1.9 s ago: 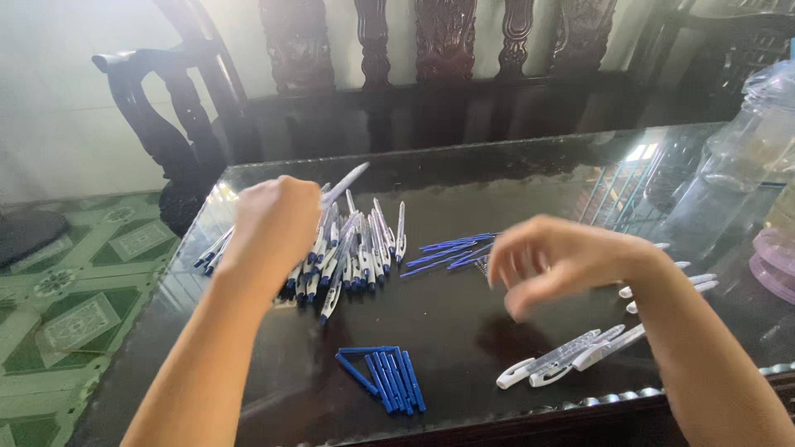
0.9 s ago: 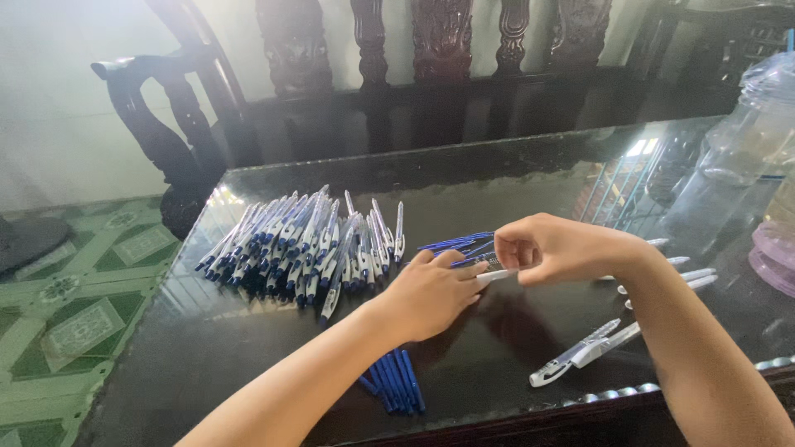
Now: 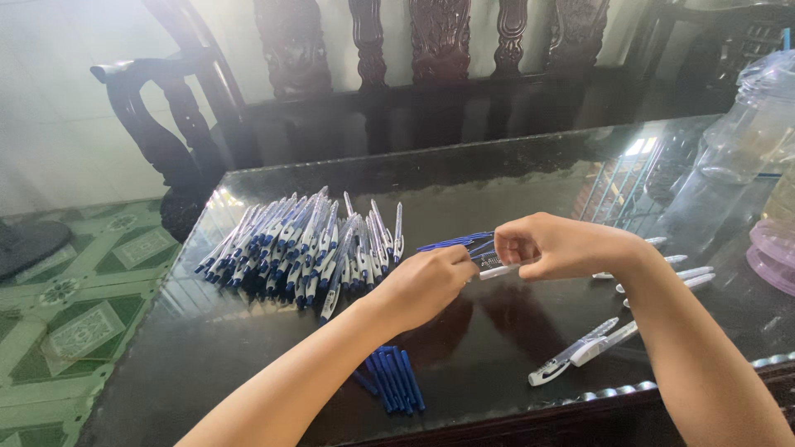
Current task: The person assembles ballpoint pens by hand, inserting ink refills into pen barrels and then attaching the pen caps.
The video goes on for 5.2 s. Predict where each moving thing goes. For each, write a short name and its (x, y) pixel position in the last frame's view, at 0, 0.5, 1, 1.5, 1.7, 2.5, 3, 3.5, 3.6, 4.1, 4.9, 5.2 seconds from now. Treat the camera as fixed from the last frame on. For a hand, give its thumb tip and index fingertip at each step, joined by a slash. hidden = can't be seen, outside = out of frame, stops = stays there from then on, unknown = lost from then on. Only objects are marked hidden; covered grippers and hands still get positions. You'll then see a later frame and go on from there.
clear pen barrel with white clip: (512, 268) (504, 261) (496, 248) (494, 235) (493, 242) (506, 228) (509, 248) (511, 243) (511, 245) (498, 263) (502, 238) (494, 245)
thin blue ink refill: hidden hidden hidden hidden hidden hidden (432, 260) (436, 256) (436, 256) (451, 271) (443, 247) (430, 254)
blue tubular pen cap: (384, 349) (384, 349) (384, 349) (384, 349) (384, 349) (384, 349) (384, 349) (384, 349) (384, 349) (384, 349) (385, 301) (379, 272)
left hand: (450, 280)/(459, 283) (457, 271)/(461, 261) (455, 265)/(461, 235) (452, 229)/(453, 223) (453, 231)/(454, 230) (400, 283)/(398, 274) (400, 270)/(399, 272) (392, 265)/(391, 269) (395, 264)/(394, 268) (427, 283)/(422, 269) (372, 308)/(379, 307) (376, 279)/(381, 276)
right hand: (527, 272)/(514, 270) (518, 268)/(508, 265) (494, 257)/(478, 261) (478, 239)/(462, 244) (473, 252)/(460, 250) (496, 227)/(478, 226) (484, 249)/(465, 255) (488, 246)/(463, 247) (482, 251)/(459, 255) (469, 267)/(446, 272) (480, 237)/(452, 241) (468, 245)/(438, 248)

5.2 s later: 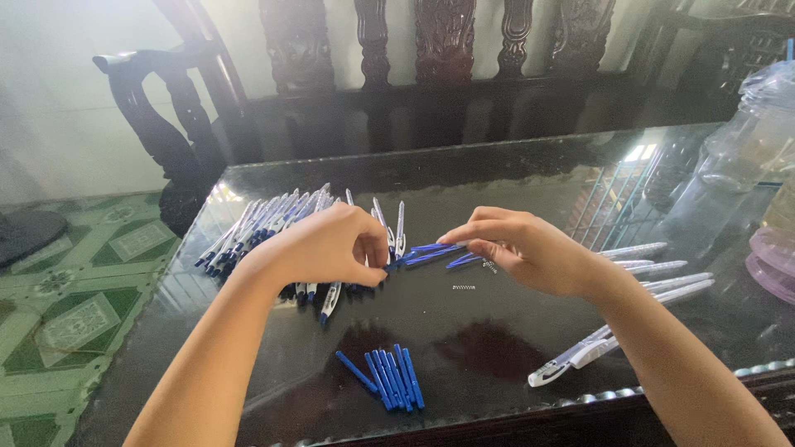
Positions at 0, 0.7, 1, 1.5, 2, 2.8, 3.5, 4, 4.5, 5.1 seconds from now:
clear pen barrel with white clip: (499, 245) (502, 248) (504, 244) (511, 244) (497, 250) (497, 251) (502, 246) (502, 246) (490, 252) (340, 239)
blue tubular pen cap: (386, 267) (388, 264) (395, 260) (412, 251) (446, 245) (452, 248) hidden hidden hidden hidden
left hand: (380, 276)/(385, 273) (386, 275)/(385, 271) (383, 271)/(382, 269) (396, 261)/(392, 261) (439, 254)/(434, 251) (449, 259)/(468, 220) (427, 246)/(467, 226) (425, 247)/(451, 242) (433, 259)/(449, 245) (314, 234)/(326, 247)
right hand: (473, 244)/(442, 247) (474, 243)/(446, 247) (479, 237)/(451, 240) (478, 244)/(450, 245) (465, 263)/(443, 217) (471, 261)/(459, 214) (470, 254)/(461, 205) (473, 254)/(466, 201) (465, 263)/(450, 214) (587, 385)/(551, 342)

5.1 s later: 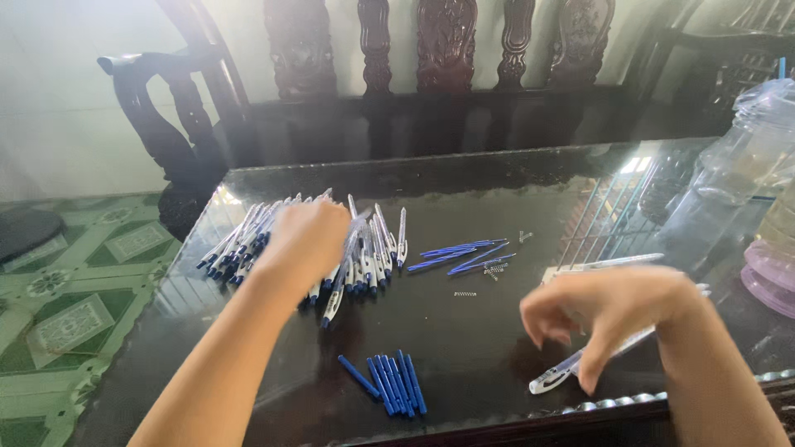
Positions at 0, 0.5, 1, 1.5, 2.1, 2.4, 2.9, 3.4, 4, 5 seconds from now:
clear pen barrel with white clip: (345, 242) (357, 266) stops
clear pen barrel with white clip: (627, 341) (545, 313) (523, 278) (523, 273) (545, 234) (542, 246) (540, 249) (538, 244) (528, 273) (537, 269)
thin blue ink refill: hidden hidden hidden hidden hidden (469, 247) (456, 238) (459, 232) (464, 265) (467, 261)
small metal spring: (465, 293) (465, 293) (465, 287) (481, 274) hidden hidden hidden hidden hidden hidden
left hand: (317, 237)/(328, 251) (408, 256)/(392, 246) (457, 290)/(451, 285) (474, 276)/(476, 262) (441, 275)/(440, 274) (423, 270)/(431, 275) (414, 244)/(414, 246) (408, 230)/(397, 234) (432, 268)/(422, 264) (342, 371)/(349, 357)
right hand: (585, 391)/(550, 348) (519, 327)/(532, 323) (512, 292)/(505, 285) (504, 285)/(500, 277) (537, 224)/(524, 222) (529, 236)/(513, 203) (541, 236)/(506, 215) (534, 245)/(499, 230) (506, 275)/(476, 267) (518, 277)/(489, 264)

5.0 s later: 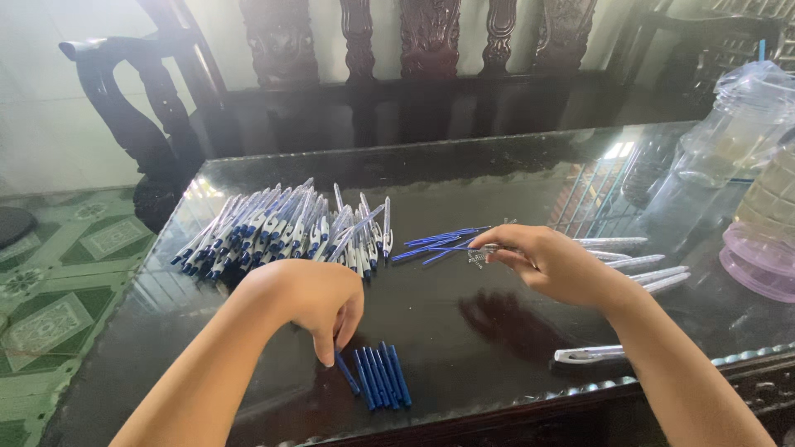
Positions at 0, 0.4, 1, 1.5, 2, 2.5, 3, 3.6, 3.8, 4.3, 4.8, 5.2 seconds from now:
clear pen barrel with white clip: (519, 255) (520, 251) (521, 252) (521, 251) (519, 252) (514, 245) (514, 248) (343, 214) (300, 195) hidden hidden hidden
clear pen barrel with white clip: (602, 354) (602, 354) (602, 354) (602, 354) (602, 354) (602, 354) (602, 354) (602, 354) (602, 354) (595, 336) (517, 199) (514, 218)
blue tubular pen cap: (345, 371) (375, 294) (402, 257) (404, 253) (422, 250) (457, 265) hidden hidden hidden hidden hidden hidden
left hand: (325, 364)/(332, 349) (352, 300)/(351, 301) (379, 263)/(377, 261) (377, 261)/(378, 255) (391, 257)/(391, 254) (459, 276)/(467, 247) (453, 278)/(468, 248) (315, 241)/(316, 245) (277, 239)/(300, 252) (397, 251)/(403, 259) (437, 230)/(447, 227) (432, 260)/(434, 264)
right hand: (500, 263)/(472, 251) (495, 254)/(473, 250) (495, 256)/(469, 253) (497, 254)/(472, 251) (495, 256)/(472, 249) (481, 263)/(474, 237) (483, 263)/(476, 239) (516, 226)/(508, 208) (539, 256)/(521, 241) (567, 344)/(576, 342) (507, 227)/(499, 200) (507, 243)/(504, 239)

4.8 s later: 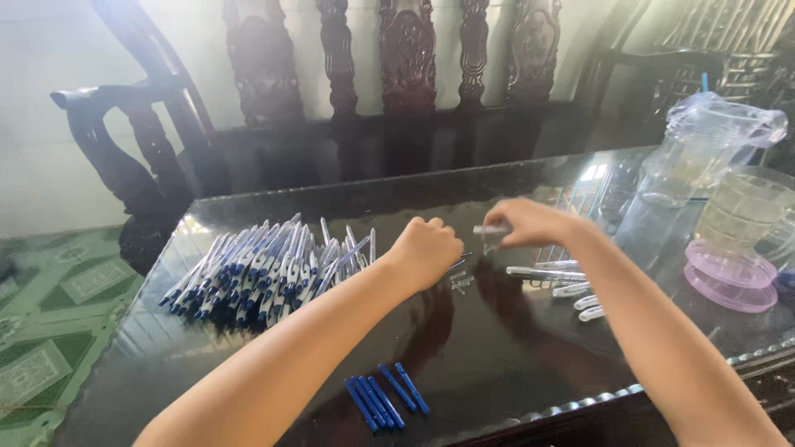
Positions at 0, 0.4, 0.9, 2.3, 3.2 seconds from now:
clear pen barrel with white clip: (502, 230) (501, 247) (473, 254) (480, 261) (463, 258)
left hand: (432, 261)/(442, 258) (429, 289)/(430, 293) (448, 296)/(436, 285) (442, 288)/(429, 290) (436, 271)/(425, 286)
right hand: (497, 255)/(488, 231) (498, 270)/(495, 266) (451, 277)/(444, 275) (471, 281)/(470, 279) (449, 275)/(444, 269)

